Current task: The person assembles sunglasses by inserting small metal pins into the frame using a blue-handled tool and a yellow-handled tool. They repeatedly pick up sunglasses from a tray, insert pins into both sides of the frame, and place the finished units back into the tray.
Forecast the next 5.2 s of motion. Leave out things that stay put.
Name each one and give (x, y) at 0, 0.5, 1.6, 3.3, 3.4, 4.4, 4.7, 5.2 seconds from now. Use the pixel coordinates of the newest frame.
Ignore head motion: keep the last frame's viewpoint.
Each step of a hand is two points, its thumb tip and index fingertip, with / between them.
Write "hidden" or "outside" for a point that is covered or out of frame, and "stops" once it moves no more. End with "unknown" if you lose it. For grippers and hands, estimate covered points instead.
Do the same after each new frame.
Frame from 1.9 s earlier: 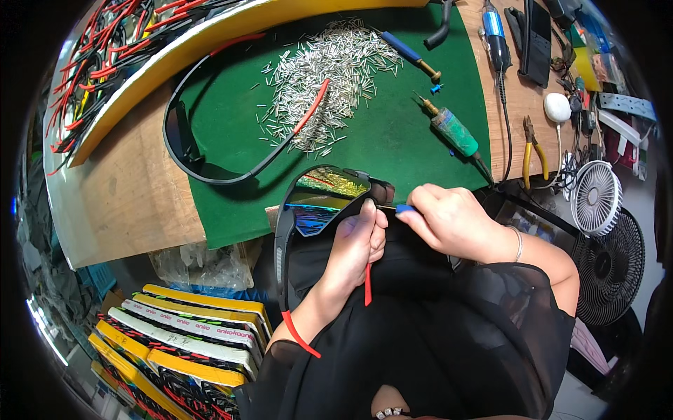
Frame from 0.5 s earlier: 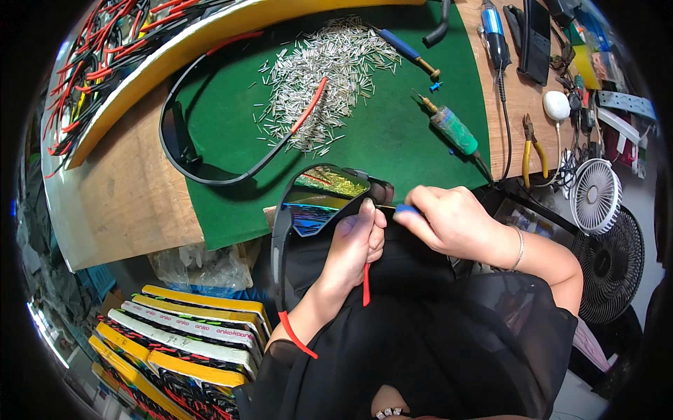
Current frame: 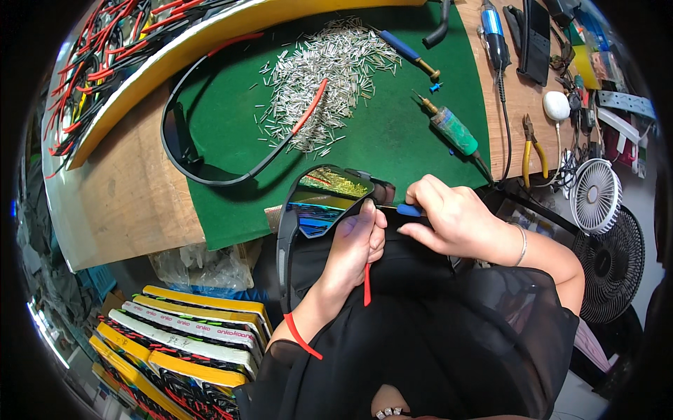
mirrored sunglasses with red tips: (326, 196) (323, 195) (327, 194) (329, 191) (327, 189) (293, 199) (320, 221) (326, 235)
blue-handled brass screwdriver: (412, 210) (406, 208) (409, 210) (413, 208) (414, 210) (392, 83) stops
yellow-handled pliers: (532, 148) (532, 148) (532, 148) (532, 148) (532, 148) (532, 143) (461, 233) (412, 238)
left hand: (364, 200)/(381, 222) (366, 199)/(380, 222) (363, 197)/(380, 221) (367, 198)/(382, 221) (366, 199)/(382, 221) (355, 186)/(370, 197) (334, 199)/(352, 206) (336, 202)/(352, 206)
right hand: (404, 217)/(425, 210) (411, 223)/(422, 207) (409, 218)/(419, 205) (414, 219)/(423, 202) (414, 219)/(423, 201) (523, 149)/(531, 156) (448, 244)/(453, 204) (396, 247)/(394, 219)

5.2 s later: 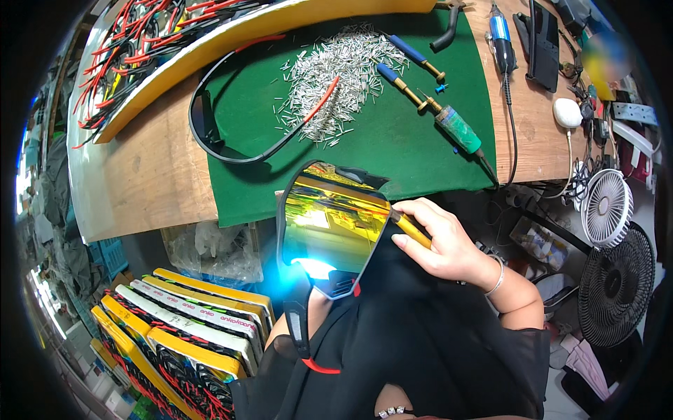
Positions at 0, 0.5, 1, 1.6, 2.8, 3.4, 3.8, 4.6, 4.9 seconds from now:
mirrored sunglasses with red tips: (331, 223) (344, 224) (268, 194) (355, 205) (396, 178) (374, 186) (321, 204) (283, 203) (308, 191)
yellow-handled pliers: (410, 228) (411, 228) (415, 240) (533, 141) stops
green-handled pin tool: (457, 128) (457, 128) (457, 128) (457, 128) (457, 128) (457, 128) (457, 128) (376, 164) (385, 158)
left hand: (343, 191)/(359, 198) (342, 186)/(355, 199) (317, 177)/(336, 188) (363, 190)/(376, 198) (379, 212)/(389, 199) (374, 209)/(385, 199) (355, 197)/(371, 213) (327, 192)/(344, 204) (348, 191)/(367, 199)
right hand: (397, 239)/(397, 211) (396, 238)/(398, 212) (423, 254)/(425, 230) (522, 154)/(547, 131) (404, 177)/(397, 173) (398, 179)/(396, 171) (424, 185)/(423, 149) (372, 175)/(363, 141) (400, 166)/(388, 136)

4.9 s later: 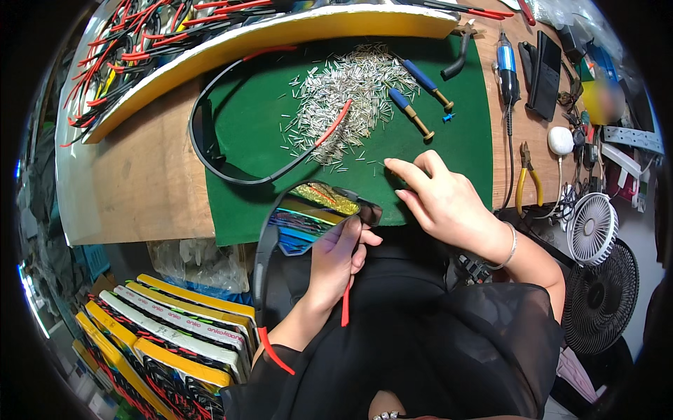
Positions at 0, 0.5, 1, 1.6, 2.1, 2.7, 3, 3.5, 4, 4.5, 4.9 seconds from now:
mirrored sunglasses with red tips: (310, 213) (288, 211) (290, 211) (306, 204) (315, 199) (319, 191) (321, 191) (327, 190) (323, 167) (372, 211) (382, 198)
green-handled pin tool: (391, 184) (405, 174) (404, 173) (440, 234) (409, 232) (407, 227) (404, 225) (399, 223) (450, 195) (498, 167) (498, 167)
left hand: (352, 215)/(369, 223) (341, 220)/(357, 229) (344, 219)/(359, 229) (350, 210)/(365, 222) (351, 209)/(371, 219) (352, 206)/(370, 221) (352, 208)/(373, 217) (353, 210)/(371, 226) (353, 202)/(369, 214) (367, 224)/(377, 232) (376, 234)/(389, 226)
right hand: (406, 193)/(396, 163) (399, 190)/(380, 162) (397, 187)/(376, 159) (433, 242)/(398, 220) (412, 238)/(386, 218) (407, 236)/(383, 216) (403, 233)/(381, 212) (396, 231)/(377, 210) (419, 228)/(397, 201) (428, 220)/(435, 160) (407, 197)/(396, 177)

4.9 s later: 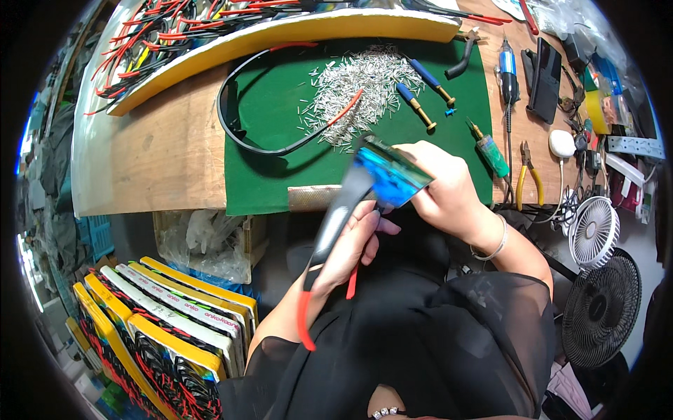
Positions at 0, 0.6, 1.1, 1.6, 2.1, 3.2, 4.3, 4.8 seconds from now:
mirrored sunglasses with red tips: (384, 176) (330, 194) (226, 124) (226, 109) (240, 40) outside outside outside
mirrored sunglasses with red tips: (233, 120) (233, 120) (233, 120) (237, 129) (253, 48) outside outside outside
mirrored sunglasses with red tips: hidden outside outside outside outside outside outside (262, 161)
mirrored sunglasses with red tips: hidden outside outside outside outside outside outside (276, 120)
left hand: (377, 212)/(390, 208) (328, 186)/(333, 169) (221, 114)/(226, 108) (217, 104)/(224, 104) (216, 140)/(225, 131) (243, 145)/(243, 139) (238, 140)/(239, 134) (229, 155)/(229, 147)
right hand: (405, 173)/(396, 153) (337, 230)/(339, 225) (361, 204)/(360, 196) (254, 177)/(256, 131) (303, 78)/(302, 65) outside unknown

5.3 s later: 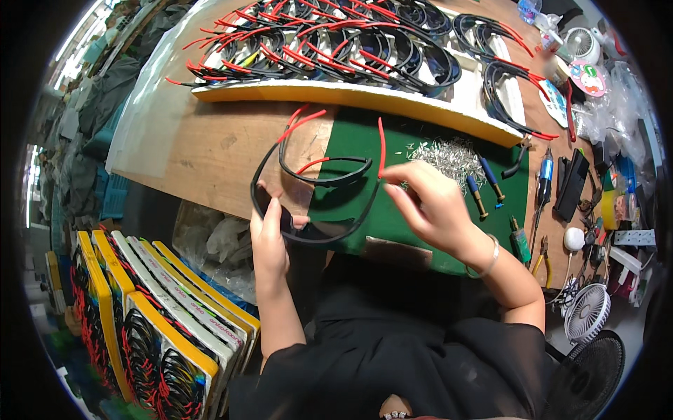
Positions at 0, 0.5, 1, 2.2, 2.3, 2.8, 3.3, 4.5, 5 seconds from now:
mirrored sunglasses with red tips: (289, 223) (383, 251) (422, 298) (389, 312) (390, 315) (398, 320) (398, 320) (399, 333) (414, 327)
blue-handled brass screwdriver: (476, 195) (476, 195) (476, 195) (475, 191) (477, 191) (454, 273) (453, 276) (452, 275) (474, 264)
left hand: (274, 199)/(271, 182) (381, 222)/(373, 192) (432, 253)/(444, 250) (425, 271)/(431, 284) (428, 271)/(434, 284) (430, 266)/(439, 281) (433, 267)/(440, 279) (431, 273)/(438, 286) (434, 282)/(440, 278)
right hand: (395, 192)/(395, 183) (447, 271)/(445, 265) (460, 260)/(462, 247) (474, 194)/(482, 187) (476, 198)/(481, 189) (455, 277)/(446, 266) (459, 279)/(447, 271) (454, 271)/(451, 276) (464, 277)/(465, 264)

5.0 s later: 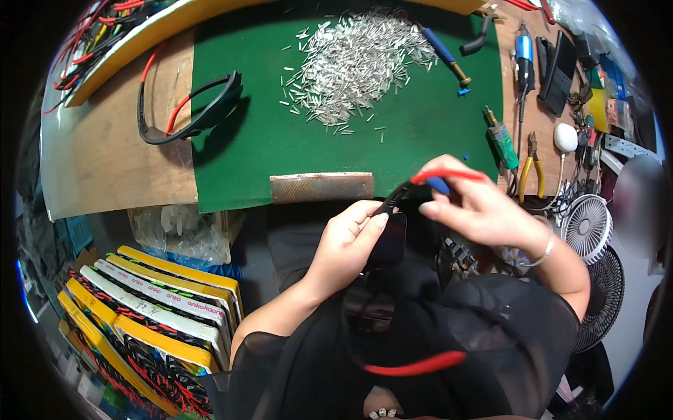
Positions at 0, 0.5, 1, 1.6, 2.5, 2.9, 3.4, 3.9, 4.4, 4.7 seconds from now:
mirrored sunglasses with red tips: (376, 273) (384, 280) (408, 261) (387, 263) (408, 159) (345, 121) (341, 164) (334, 151) (335, 154) (332, 166)
blue-handled brass screwdriver: (440, 186) (436, 189) (475, 175) (460, 175) (511, 188) (547, 199) (462, 158) (440, 154) (418, 207) (415, 206)
left hand: (385, 216)/(395, 207) (396, 218)/(399, 206) outside outside (390, 202)/(398, 174) (382, 195)/(391, 184) (395, 195)/(401, 179) (375, 199)/(391, 204) stops
right hand: (428, 207)/(426, 186) (411, 209)/(416, 198) (446, 189)/(449, 183) (430, 189)/(435, 179) (421, 266)/(413, 270) (462, 192)/(522, 109) (425, 157)/(430, 142) (436, 170)/(436, 138) (423, 212)/(416, 195) (423, 214)/(418, 197)

